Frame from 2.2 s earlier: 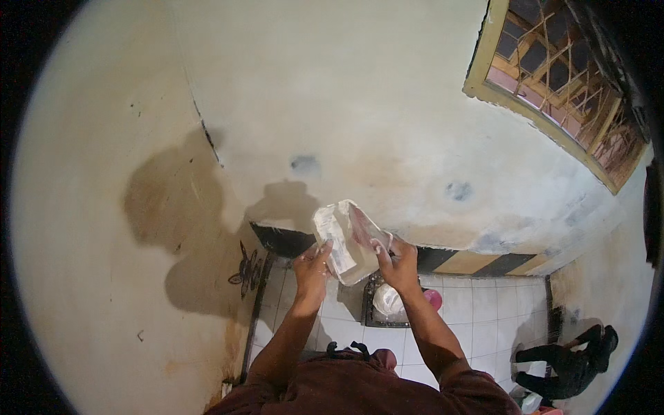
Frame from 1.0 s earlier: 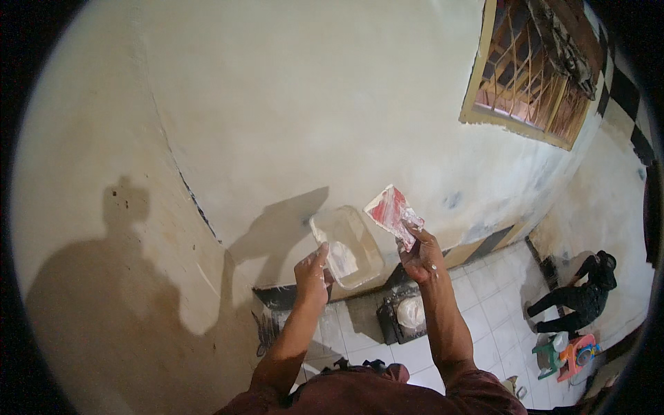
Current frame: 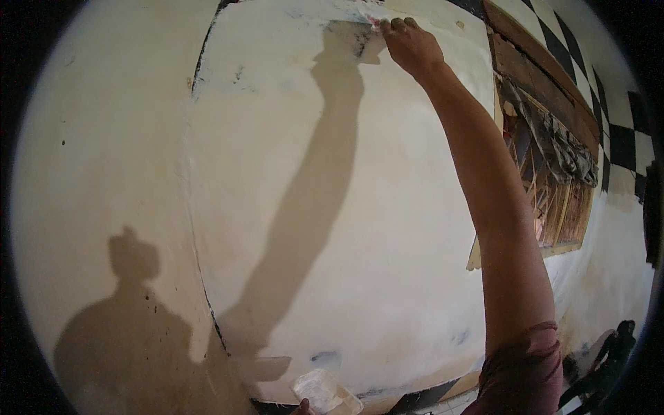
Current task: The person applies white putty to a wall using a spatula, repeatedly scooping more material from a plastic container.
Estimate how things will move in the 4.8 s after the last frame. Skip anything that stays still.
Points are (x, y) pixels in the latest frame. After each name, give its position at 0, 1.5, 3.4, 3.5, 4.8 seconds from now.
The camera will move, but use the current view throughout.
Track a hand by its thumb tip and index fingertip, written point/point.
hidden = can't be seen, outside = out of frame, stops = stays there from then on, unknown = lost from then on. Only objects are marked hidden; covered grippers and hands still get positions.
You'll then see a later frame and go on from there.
clear plastic putty container: (328, 394) (302, 393) (296, 398) (297, 398) (291, 406)
red putty spatula: (376, 22) (369, 16) (362, 15) (361, 13) (371, 99)
left hand: (310, 399)/(314, 397) (292, 405)/(296, 403) (283, 408)/(288, 405) (283, 408)/(288, 405) (274, 411)/(278, 406)
right hand: (395, 39)/(389, 25) (382, 23)/(373, 16) (375, 23)/(370, 21) (373, 23)/(369, 22) (373, 108)/(365, 89)

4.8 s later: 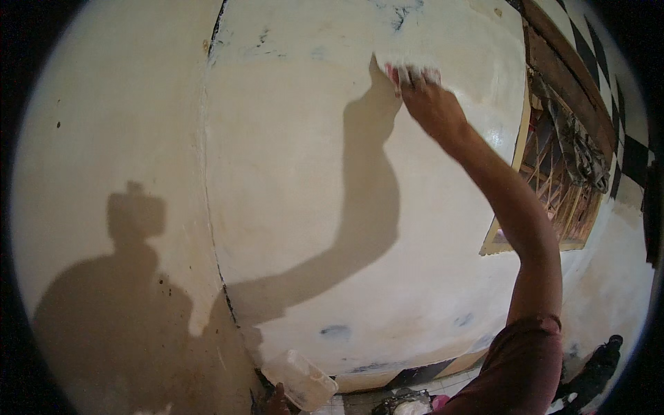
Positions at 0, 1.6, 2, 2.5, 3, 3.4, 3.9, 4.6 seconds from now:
clear plastic putty container: (301, 380) (312, 382) (311, 385) (307, 382) (302, 385) (314, 385) (311, 385) (304, 389)
red putty spatula: (407, 74) hidden (392, 13) (404, 18) (419, 25) (395, 11) (447, 1) (402, 23)
left hand: (284, 385)/(288, 380) (287, 390)/(287, 384) (290, 394)/(287, 386) (292, 397)/(284, 387) (292, 398)/(286, 389) (292, 398)/(289, 391) (289, 397)/(289, 392) (287, 397)/(291, 397)
right hand: (409, 83)/(401, 62) (433, 4)/(427, 1) (404, 23)/(402, 19) outside (425, 40)/(420, 31) (414, 26)/(410, 24) (463, 17)/(453, 8) (416, 34)/(401, 14)

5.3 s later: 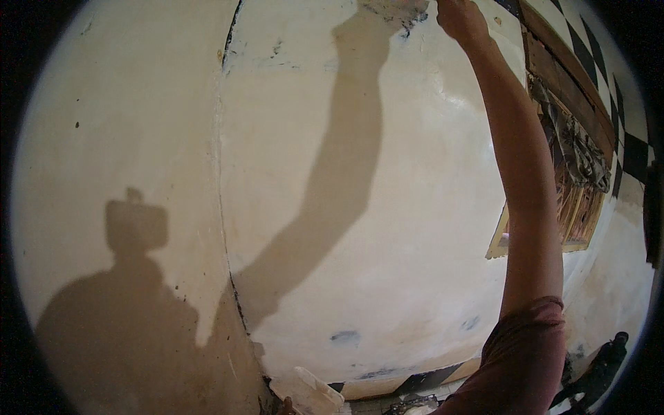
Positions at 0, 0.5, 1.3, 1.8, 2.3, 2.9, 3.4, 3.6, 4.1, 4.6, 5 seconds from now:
clear plastic putty container: (309, 393) (311, 396) (315, 399) (323, 398) (347, 379) (372, 364) (381, 359) (383, 356) (391, 348) stops
red putty spatula: (408, 65) (409, 84) (420, 145) (424, 188) (390, 338) (393, 360) (394, 355) (396, 352) (399, 345) (401, 344) (414, 334)
left hand: (290, 404)/(295, 405) (290, 407)/(296, 402) (298, 411)/(295, 403) outside/(301, 400) (329, 384)/(332, 383) (360, 369)/(357, 366) (373, 363)/(369, 359) (373, 360)/(371, 356) (386, 350)/(380, 346) (391, 350)/(386, 348) (383, 350)/(379, 350)
right hand: (440, 7)/(436, 2) (426, 91)/(420, 78) (433, 4)/(430, 3) (437, 216)/(428, 190) (409, 336)/(402, 335) (402, 355)/(404, 352) (405, 350)/(406, 348) (407, 347)/(409, 345) (408, 344)/(411, 340) (408, 341)/(406, 342) (426, 329)/(424, 335)

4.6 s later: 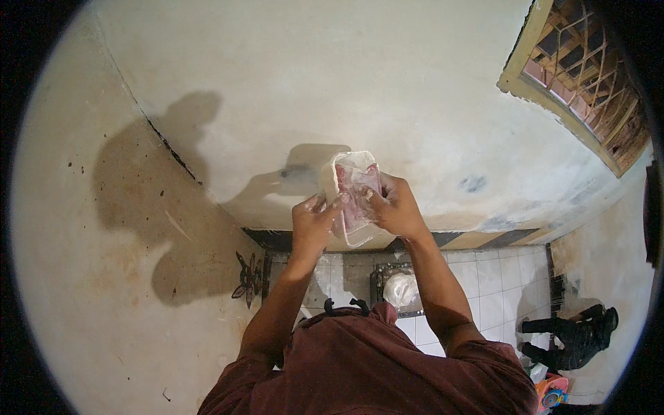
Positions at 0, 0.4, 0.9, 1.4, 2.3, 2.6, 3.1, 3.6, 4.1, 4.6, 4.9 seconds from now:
clear plastic putty container: (353, 197) (349, 200) (331, 201) (284, 225) (242, 216) (250, 210) (243, 214) (244, 216) (248, 222) (140, 239) (161, 238)
red putty spatula: (356, 192) (377, 180) (395, 163) hidden hidden hidden hidden hidden hidden hidden hidden
left hand: (342, 200)/(340, 196) (330, 197)/(331, 197) (304, 221)/(303, 208) (260, 235)/(268, 230) (226, 237)/(239, 234) (235, 237)/(245, 231) (235, 238)/(245, 235) (234, 239)/(246, 241) (236, 234)/(248, 239) unknown
right hand: (365, 189)/(366, 190) (395, 176)/(393, 183) (417, 176)/(413, 164) unknown

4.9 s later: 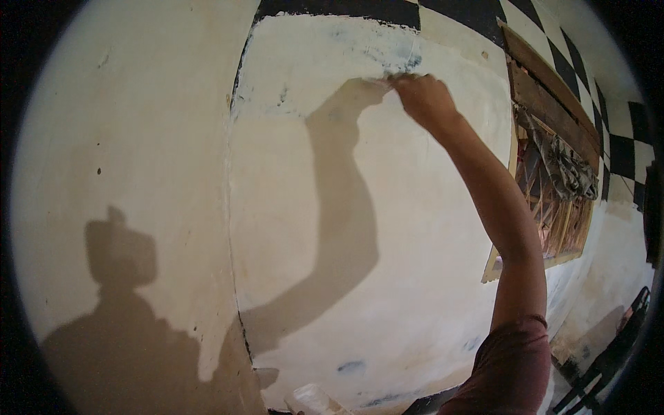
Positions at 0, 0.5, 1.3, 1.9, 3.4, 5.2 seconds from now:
clear plastic putty container: (316, 402) (332, 398) (334, 402) (329, 408) (359, 404) (362, 401)
red putty spatula: (389, 79) (415, 41) (404, 120) (421, 36) (372, 401) (381, 385)
left hand: (384, 61)/(391, 65) (403, 51)/(411, 52) (405, 63)/(413, 60) (415, 58)/(421, 55) (344, 407)/(342, 400) (346, 401)/(346, 402)
right hand: (407, 85)/(394, 77) (425, 49)/(421, 45) (413, 134)/(399, 117) (438, 48)/(429, 34) (384, 399)/(382, 397) (396, 392)/(391, 389)

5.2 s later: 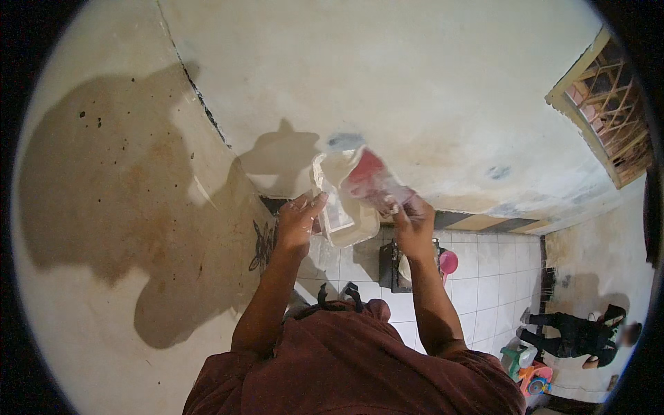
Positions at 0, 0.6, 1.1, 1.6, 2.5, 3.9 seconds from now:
clear plastic putty container: (345, 199) (344, 197) (336, 203) (321, 175) (277, 161) (260, 173)
red putty spatula: (375, 181) (373, 178) (385, 180) (508, 16) hidden hidden
left hand: (323, 196)/(325, 197) (323, 197)/(323, 195) (316, 217)/(316, 200) (305, 206)/(302, 192) (267, 195)/(278, 194) (252, 212)/(257, 201)
right hand: (392, 198)/(388, 191) (387, 198)/(383, 194) (408, 195)/(398, 186) (535, 62)/(530, 50) unknown

